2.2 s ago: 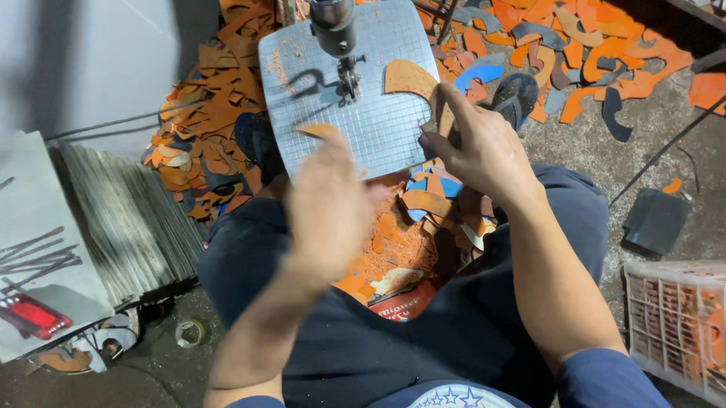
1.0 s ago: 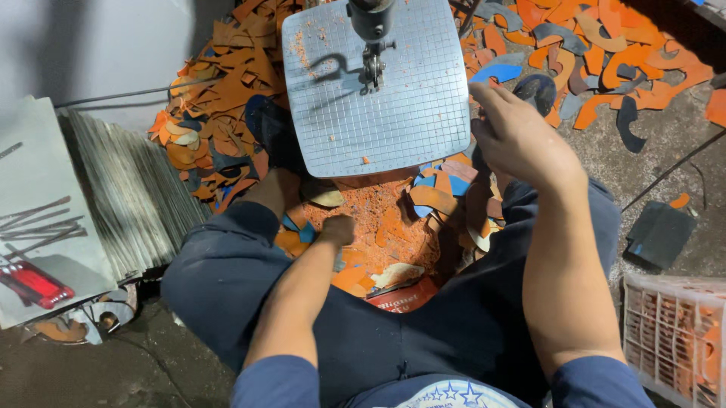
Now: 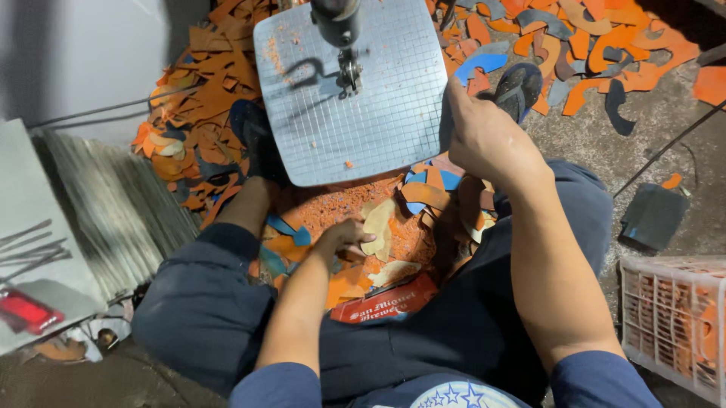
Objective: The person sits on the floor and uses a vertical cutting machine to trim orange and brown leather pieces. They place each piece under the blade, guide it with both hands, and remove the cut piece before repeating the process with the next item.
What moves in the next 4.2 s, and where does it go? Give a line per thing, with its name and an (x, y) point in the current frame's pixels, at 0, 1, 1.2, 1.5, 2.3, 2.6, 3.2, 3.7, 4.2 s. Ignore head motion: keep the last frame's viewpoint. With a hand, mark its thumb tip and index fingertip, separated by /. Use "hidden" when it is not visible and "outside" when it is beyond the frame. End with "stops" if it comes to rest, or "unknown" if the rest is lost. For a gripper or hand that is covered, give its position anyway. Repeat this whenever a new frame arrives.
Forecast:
beige leather piece: (378, 227) (449, 201) hidden hidden hidden hidden hidden hidden hidden
blue curved leather piece: hidden hidden hidden hidden (283, 234) (283, 234) (279, 231) (371, 222) hidden
left hand: (382, 234)/(376, 236) (328, 230)/(312, 220) (305, 214)/(285, 208) (306, 209)/(290, 205) (395, 234)/(399, 232) (343, 220)/(333, 221) (303, 229)/(271, 235) (352, 208)/(359, 202) (320, 248)/(321, 238)
right hand: (461, 131)/(455, 84) (459, 136)/(472, 125) (465, 83)/(469, 61) (406, 108)/(424, 55) (401, 106)/(420, 55) (401, 125)/(417, 78) (389, 329)/(399, 311) (379, 185)/(380, 168) (428, 208)/(424, 177)

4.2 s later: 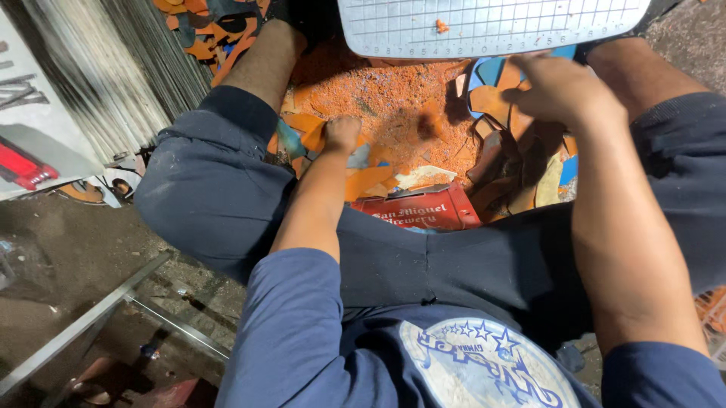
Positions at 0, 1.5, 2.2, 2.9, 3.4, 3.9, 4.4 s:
left hand: (359, 133)/(362, 123) outside (509, 54)/outside outside outside outside outside
right hand: (509, 99)/(515, 58) (559, 28)/(542, 19) outside (550, 3)/outside (520, 5)/outside outside outside

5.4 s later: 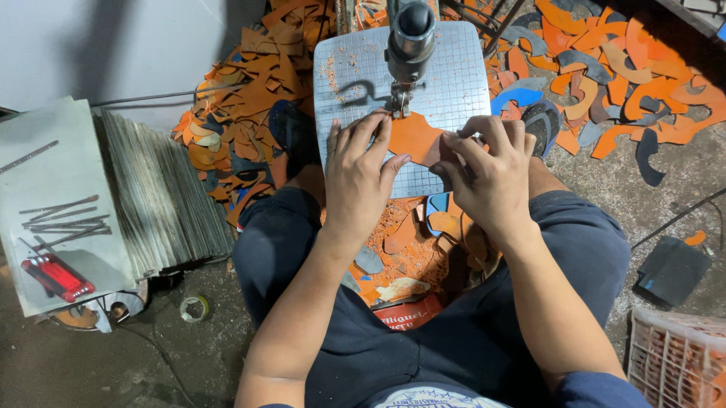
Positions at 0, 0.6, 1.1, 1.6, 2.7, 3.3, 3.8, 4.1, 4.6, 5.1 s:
wide orange leather piece: (413, 137) (413, 136) (413, 133) (412, 131) (410, 124) (410, 122) (413, 120) stops
left hand: (408, 159)/(388, 119) (405, 157)/(387, 114) (406, 152)/(385, 110) (416, 158)/(381, 116) (409, 145)/(380, 105) (407, 142)/(383, 95) (409, 137)/(387, 90) (410, 133)/(388, 87) (407, 131)/(390, 76) (407, 128)/(379, 76)
right hand: (440, 163)/(445, 142) (440, 162)/(446, 140) (435, 163)/(446, 141) (433, 163)/(442, 142) (417, 152)/(432, 146) (416, 152)/(430, 146) (418, 151)/(433, 142) (432, 164)/(454, 155) (428, 159)/(451, 153) (426, 158)/(450, 152)

